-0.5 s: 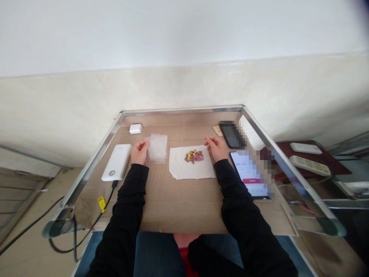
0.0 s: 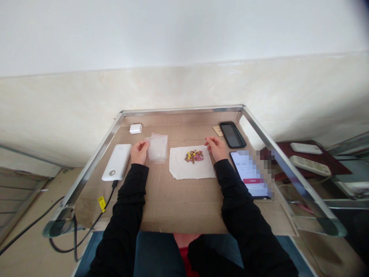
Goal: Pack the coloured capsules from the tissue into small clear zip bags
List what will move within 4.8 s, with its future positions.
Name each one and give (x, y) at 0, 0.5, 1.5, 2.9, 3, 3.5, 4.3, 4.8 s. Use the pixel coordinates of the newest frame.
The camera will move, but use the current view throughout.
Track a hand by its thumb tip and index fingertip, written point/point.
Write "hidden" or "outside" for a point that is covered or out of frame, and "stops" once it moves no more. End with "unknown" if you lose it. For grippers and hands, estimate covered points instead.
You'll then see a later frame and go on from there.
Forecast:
small clear zip bag: (156, 148) (156, 148) (152, 146) (183, 152) stops
left hand: (149, 143)/(148, 143) (148, 143)/(147, 143) (145, 141)/(144, 141) (194, 161)/(189, 142) (195, 161)/(189, 143) (195, 160)/(190, 144) stops
right hand: (207, 138)/(205, 140) (207, 138)/(206, 140) (206, 138)/(205, 140) (189, 151)/(191, 153) (189, 151)/(190, 154) (192, 148)/(192, 152) (196, 150)/(197, 151) (197, 148)/(197, 150)

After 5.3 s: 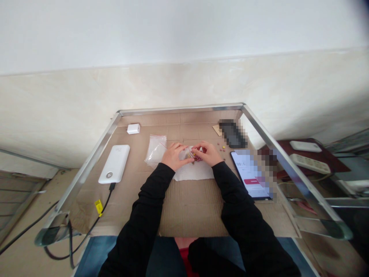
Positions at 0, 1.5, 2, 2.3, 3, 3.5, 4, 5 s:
right hand: (194, 150)/(193, 150) (194, 153)/(195, 153) (197, 150)/(198, 150) (201, 151)/(201, 150) (201, 152)/(201, 153) (197, 150)/(197, 151) (200, 149)/(200, 150) (202, 153)/(205, 154)

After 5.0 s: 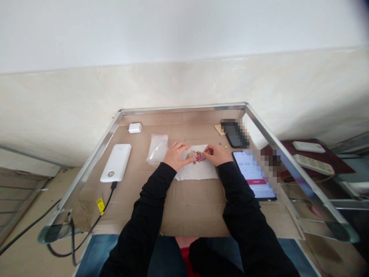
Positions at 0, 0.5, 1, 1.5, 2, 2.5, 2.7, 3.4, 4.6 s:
left hand: (196, 160)/(192, 147) (196, 160)/(192, 147) (196, 160)/(191, 147) (196, 159)/(192, 147) (197, 161)/(193, 147) (191, 151)/(187, 139) (184, 143)/(182, 138) (180, 138)/(182, 142) (180, 141)/(182, 146)
right hand: (204, 153)/(206, 154) (205, 154)/(204, 153) (204, 155)/(204, 154) (203, 153)/(202, 149) (194, 150)/(195, 149) (191, 146)/(192, 147) (193, 140)/(191, 139) (191, 138)/(190, 145) (189, 140)/(188, 144)

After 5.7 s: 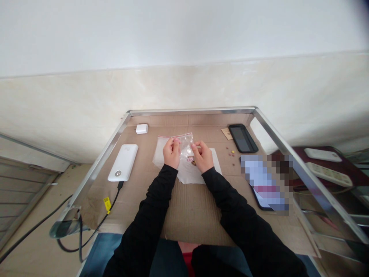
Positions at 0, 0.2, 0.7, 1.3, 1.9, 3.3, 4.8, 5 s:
small clear zip bag: (184, 147) (181, 145) (183, 146) (184, 147) (183, 147) (191, 151) (189, 154) (189, 154)
left hand: (177, 139)/(180, 144) (173, 137)/(177, 143) (174, 138)/(178, 144) (177, 138)/(179, 144) (175, 137)/(178, 143) (187, 143)/(187, 147) (191, 145)/(191, 149) (190, 145)/(190, 150)
right hand: (192, 145)/(194, 149) (196, 143)/(194, 147) (185, 161)/(190, 163) (187, 163)/(188, 164) (191, 158)/(189, 165) (197, 143)/(195, 146) (194, 143)/(193, 150) (194, 143)/(193, 151)

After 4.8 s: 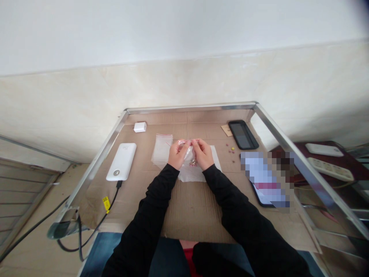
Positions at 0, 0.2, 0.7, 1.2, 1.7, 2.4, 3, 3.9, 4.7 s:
small clear zip bag: (188, 152) (188, 152) (189, 152) (190, 152) (180, 140) (188, 139) stops
small clear zip bag: (161, 150) (161, 150) (161, 150) (161, 150) (161, 150) (161, 150) (161, 150) (163, 149) (181, 150)
left hand: (190, 142)/(190, 147) (189, 142)/(189, 148) (191, 144)/(189, 152) (186, 141)/(187, 148) (170, 134)/(173, 137) (173, 136)/(173, 135) (182, 149)/(175, 135) (179, 152)/(178, 135) (190, 156)/(191, 135)
right hand: (193, 141)/(192, 147) (193, 141)/(191, 148) (192, 142)/(193, 151) (195, 140)/(196, 149) (189, 149)/(190, 149) (193, 144)/(193, 141) (191, 148)/(191, 143) (190, 147)/(188, 146) (185, 153)/(185, 153)

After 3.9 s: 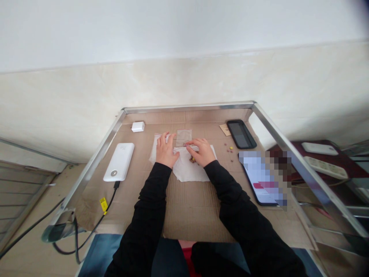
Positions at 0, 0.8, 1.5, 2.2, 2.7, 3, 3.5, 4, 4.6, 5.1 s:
small clear zip bag: (160, 148) (179, 150) (188, 152) stops
left hand: (177, 152)/(177, 135) (189, 155)/(190, 134) (196, 158)/(192, 138) (195, 157)/(191, 144) (197, 160)/(193, 144) stops
right hand: (188, 147)/(186, 145) (184, 153)/(184, 153) (194, 146)/(196, 151) (206, 154)/(206, 153) (205, 151)/(205, 151) (198, 151)/(198, 150) (205, 153)/(205, 152) (209, 160)/(209, 158) (207, 154)/(208, 154) (199, 152)/(198, 151)

